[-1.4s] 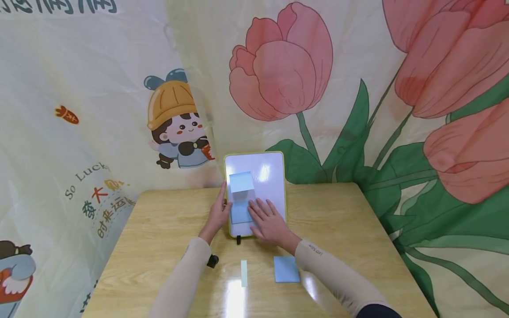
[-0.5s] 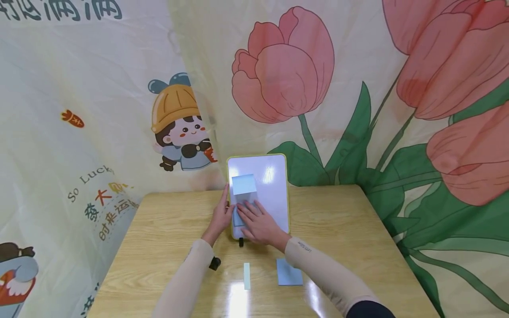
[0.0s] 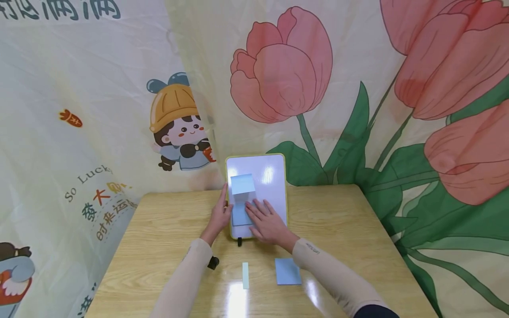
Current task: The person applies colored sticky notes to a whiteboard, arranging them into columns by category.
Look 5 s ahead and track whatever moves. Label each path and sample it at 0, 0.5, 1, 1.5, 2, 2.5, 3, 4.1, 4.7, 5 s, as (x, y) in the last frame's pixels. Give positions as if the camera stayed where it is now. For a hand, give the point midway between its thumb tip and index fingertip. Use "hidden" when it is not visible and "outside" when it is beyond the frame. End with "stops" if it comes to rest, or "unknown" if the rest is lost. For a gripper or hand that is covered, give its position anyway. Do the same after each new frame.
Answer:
left hand: (227, 194) (227, 193) (222, 199) (214, 217) (214, 232) (217, 240) unknown
right hand: (246, 219) (252, 220) (270, 218) (296, 221) (313, 226) (316, 231) (312, 232) (247, 255) (238, 281) (240, 287)

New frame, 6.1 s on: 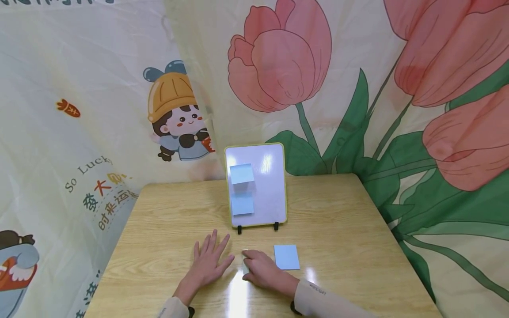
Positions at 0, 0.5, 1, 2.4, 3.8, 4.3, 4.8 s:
left hand: (228, 247) (229, 250) (230, 251) (233, 257) (239, 276) (239, 273) (241, 271)
right hand: (243, 275) (241, 272) (243, 271) (239, 269) (240, 256) (239, 258) (241, 262)

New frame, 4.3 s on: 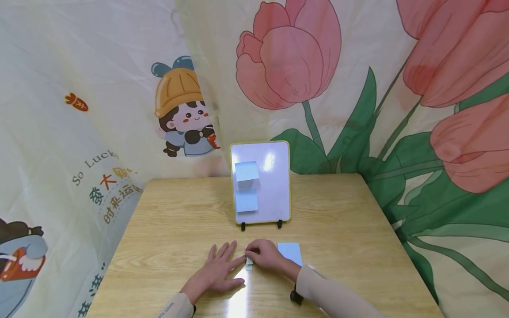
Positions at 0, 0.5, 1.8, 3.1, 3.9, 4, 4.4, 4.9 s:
narrow pale green sticky note: (249, 261) (250, 259) (249, 244) (271, 214) (273, 169) (272, 164) (269, 160) (269, 166)
left hand: (243, 269) (244, 268) (246, 267) (246, 264) (244, 241) (245, 241) (248, 240) (252, 210)
right hand: (243, 254) (245, 259) (248, 237) (268, 212) (272, 168) (271, 163) (269, 159) (268, 173)

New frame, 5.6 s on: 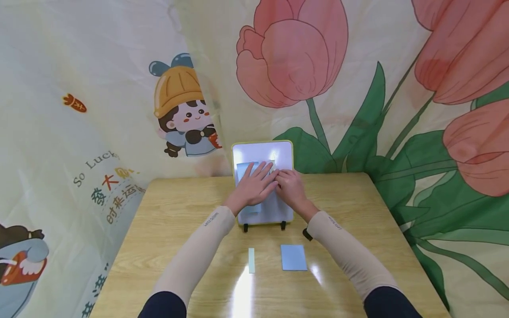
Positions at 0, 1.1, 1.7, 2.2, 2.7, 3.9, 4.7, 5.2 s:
right hand: (272, 177) (270, 179) (271, 171) (271, 182) (272, 175) (271, 192) (284, 192) (308, 206)

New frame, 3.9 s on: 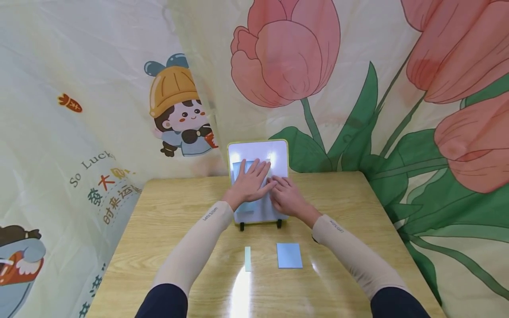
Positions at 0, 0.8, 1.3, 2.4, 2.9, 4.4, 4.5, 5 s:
left hand: (271, 173) (261, 181) (223, 203) (217, 238) unknown
right hand: (267, 191) (280, 191) (303, 204) (313, 227) (288, 234) (243, 267) stops

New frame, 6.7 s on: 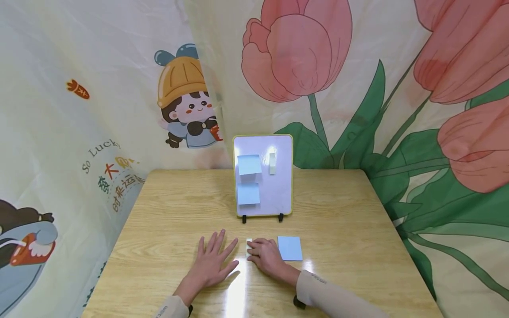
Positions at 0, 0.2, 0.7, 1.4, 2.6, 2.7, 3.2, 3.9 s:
narrow pale green sticky note: (249, 250) (249, 250) (249, 253) (250, 252) (251, 237) (251, 236) (253, 233) (275, 219)
left hand: (234, 252) (236, 254) (241, 261) (246, 260) unknown
right hand: (245, 256) (245, 254) (244, 249) (245, 250) (249, 230) (249, 229) (252, 227) (273, 217)

